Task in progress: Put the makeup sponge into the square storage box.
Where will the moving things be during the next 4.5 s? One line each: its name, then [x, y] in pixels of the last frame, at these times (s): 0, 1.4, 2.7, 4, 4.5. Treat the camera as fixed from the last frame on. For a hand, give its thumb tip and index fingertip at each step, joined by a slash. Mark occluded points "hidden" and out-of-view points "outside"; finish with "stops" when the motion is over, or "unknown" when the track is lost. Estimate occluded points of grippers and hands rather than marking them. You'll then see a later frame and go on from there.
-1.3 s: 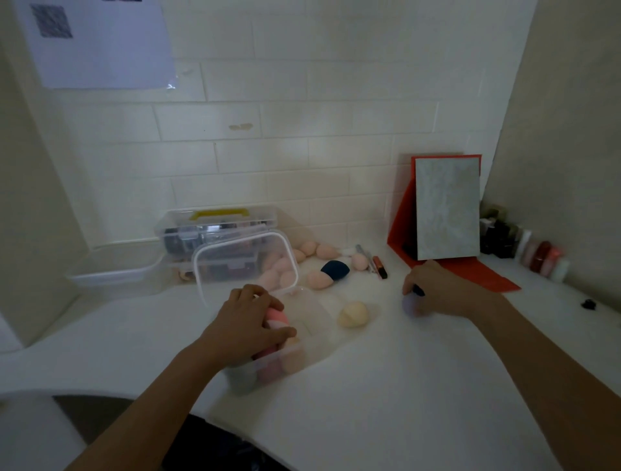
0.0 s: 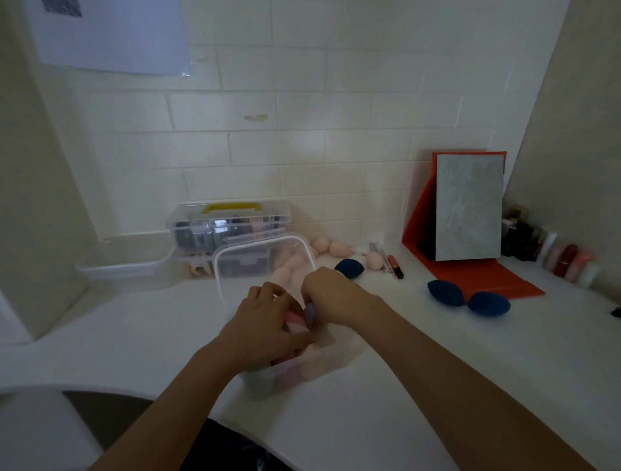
clear lidded storage box: [293, 348] [298, 346] [260, 351] [263, 335] [259, 339]
lavender makeup sponge: [310, 314] [266, 301] stops
pale yellow makeup sponge: hidden [366, 286] [285, 321] [281, 316] [281, 316]
pale pink makeup sponge: [374, 260] [374, 260] [374, 260] [338, 234] [299, 305]
left hand: [315, 331]/[301, 309] [316, 332]/[317, 304] [289, 333]/[284, 307] [284, 317]/[295, 311] [278, 317]/[293, 308]
right hand: [309, 312]/[310, 302] [360, 298]/[356, 278] [285, 322]/[281, 305] [328, 240]/[334, 224] [299, 308]/[286, 304]

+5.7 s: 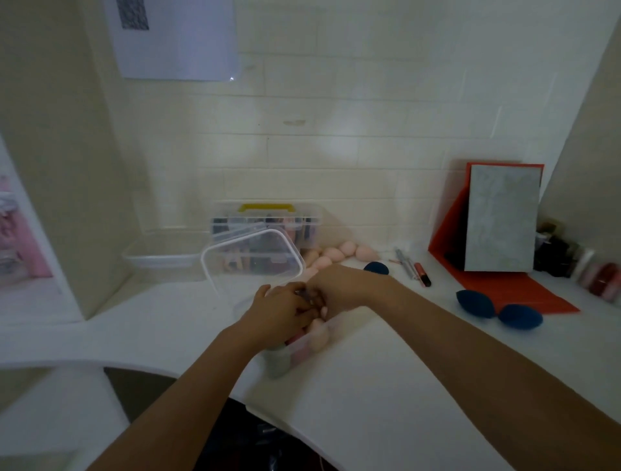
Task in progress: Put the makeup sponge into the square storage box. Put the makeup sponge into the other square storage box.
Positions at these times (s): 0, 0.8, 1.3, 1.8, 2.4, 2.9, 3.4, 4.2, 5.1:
clear lidded storage box: [289, 335] [286, 328] [285, 325] [284, 325] [267, 327] [237, 305] [248, 300] [173, 284] [165, 256]
clear lidded storage box: [168, 255] [168, 255] [168, 255] [168, 255] [168, 255] [168, 255] [173, 249] [109, 196] [94, 177]
pale pink makeup sponge: [322, 311] [334, 318] hidden hidden hidden hidden hidden hidden hidden
left hand: [314, 306]/[321, 306] [214, 241]/[220, 248] [304, 312]/[287, 281] [289, 354]/[271, 275] [256, 365]/[261, 283] [186, 272]/[185, 254] [162, 267]/[156, 253] [98, 216]/[70, 198] [89, 190]/[60, 188]
right hand: [321, 312]/[320, 305] [322, 337]/[323, 282] [315, 343]/[329, 270] [315, 335]/[306, 294] [284, 356]/[288, 308] [255, 327]/[255, 286] [261, 322]/[276, 280] [192, 296]/[187, 266] [187, 257]/[183, 243]

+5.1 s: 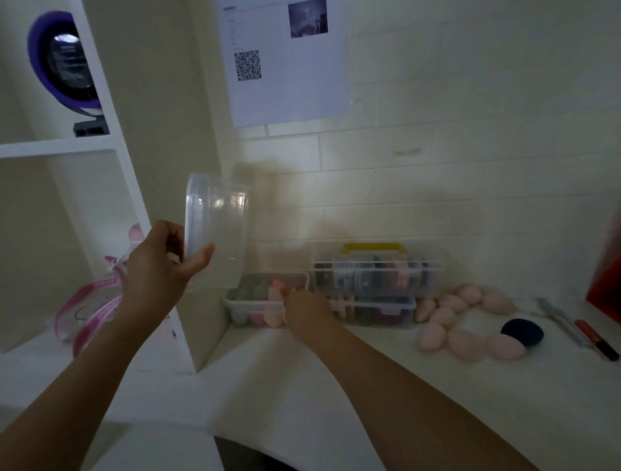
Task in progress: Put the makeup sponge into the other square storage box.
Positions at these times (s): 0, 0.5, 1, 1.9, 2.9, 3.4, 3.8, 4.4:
clear lidded storage box: [215, 231] [239, 250] [409, 367] [533, 416] [532, 416] [562, 435] [539, 447] [512, 461]
left hand: [212, 245]/[187, 244] [235, 256]/[213, 249] [398, 382]/[393, 356] outside/[519, 389] [489, 457]/[488, 382] [556, 438]/[514, 390] [481, 287]/[449, 326] [402, 364]/[413, 374]
right hand: [290, 305]/[284, 288] [275, 310]/[273, 281] [443, 406]/[444, 293] outside/[584, 429] outside/[579, 427] outside [619, 430]/[589, 401] [614, 439]/[569, 407]

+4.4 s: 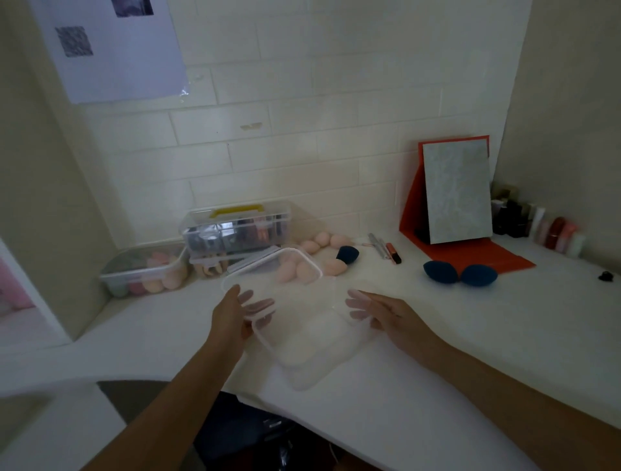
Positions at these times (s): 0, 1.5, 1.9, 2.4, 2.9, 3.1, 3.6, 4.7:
clear lidded storage box: [315, 330] [277, 320] [270, 313] [272, 317] [241, 311] [246, 313] [271, 317] [260, 309]
pale pink makeup sponge: [334, 267] [257, 298] [249, 313] [237, 316] [198, 316] [202, 316] hidden hidden
pale pink makeup sponge: [285, 272] hidden hidden hidden [284, 273] [274, 284] [239, 321] [219, 321]
left hand: [243, 286]/[257, 294] [237, 291]/[244, 285] [242, 298]/[250, 302] [237, 311]/[247, 296] [197, 315]/[219, 295] [202, 315]/[222, 295] [240, 307]/[244, 298] [222, 319]/[234, 294]
right hand: [363, 298]/[348, 289] [255, 309]/[247, 293] [248, 304]/[233, 292] [240, 287]/[231, 286] [295, 278]/[277, 268] [288, 269]/[281, 261] [234, 316]/[238, 311] [308, 270]/[294, 272]

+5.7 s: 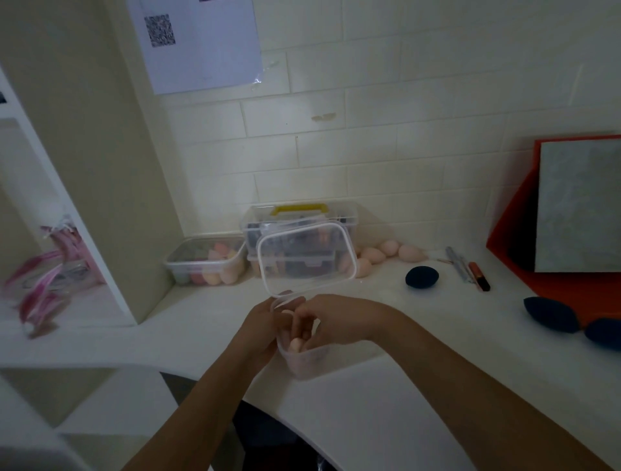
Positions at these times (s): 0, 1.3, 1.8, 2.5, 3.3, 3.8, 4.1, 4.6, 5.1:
clear lidded storage box: [330, 338] [305, 322] [307, 322] [308, 323] [317, 331] stops
pale pink makeup sponge: [346, 260] [346, 260] [344, 256] [355, 271] [297, 308] [295, 306] hidden hidden hidden
pale pink makeup sponge: [361, 267] [361, 267] [361, 267] [361, 267] [361, 267] [361, 267] [361, 277] [361, 289] [314, 297]
left hand: [292, 318]/[303, 310] [273, 315]/[284, 331] [276, 311]/[286, 330] [275, 312]/[291, 327] [288, 317]/[295, 328] [293, 317]/[299, 328] [292, 314]/[310, 305] [295, 316]/[308, 309] [298, 314]/[311, 309]
right hand: [300, 348]/[294, 337] [331, 275]/[341, 254] [337, 269]/[349, 251] [349, 279]/[357, 277] [303, 320]/[315, 318] [293, 303]/[296, 295] [307, 304]/[298, 309] [363, 302]/[361, 287] [330, 308]/[316, 293]

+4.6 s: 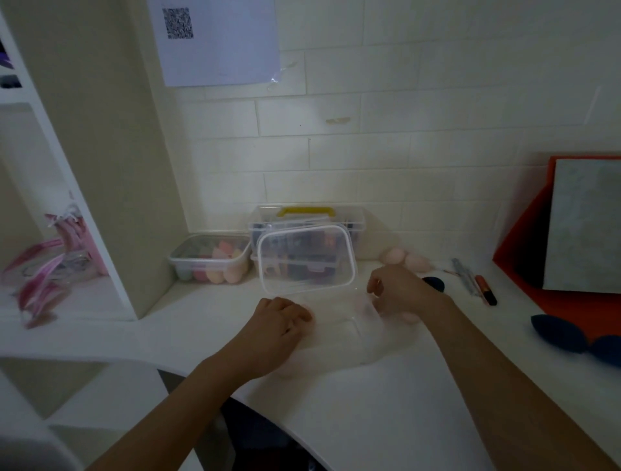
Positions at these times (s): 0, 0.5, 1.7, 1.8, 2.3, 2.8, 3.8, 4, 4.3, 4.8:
clear lidded storage box: [325, 335] [326, 336] [325, 333] [324, 333] [299, 331] [226, 323] [312, 346] [329, 346] [336, 346] [342, 340]
pale pink makeup sponge: [376, 299] [334, 306] [307, 328] [308, 329] [282, 333] [211, 318] hidden hidden hidden hidden
pale pink makeup sponge: [410, 317] [410, 317] [410, 317] [410, 317] [410, 317] [410, 317] [298, 339] [319, 348] hidden hidden
left hand: [300, 321]/[314, 313] [304, 319]/[317, 314] [298, 326]/[316, 328] [298, 325]/[315, 328] [275, 331]/[287, 336] [190, 325]/[212, 326] [299, 334]/[310, 330] [318, 329]/[328, 329] [334, 334]/[335, 336] [343, 340]/[339, 321]
right hand: [369, 310]/[367, 294] [337, 314]/[324, 299] [364, 262]/[367, 267] [382, 271]/[368, 268] [343, 302]/[321, 284] [294, 307]/[262, 287] [320, 351]/[301, 336] [336, 351]/[328, 348] [337, 356]/[342, 351] [410, 260]/[403, 251]

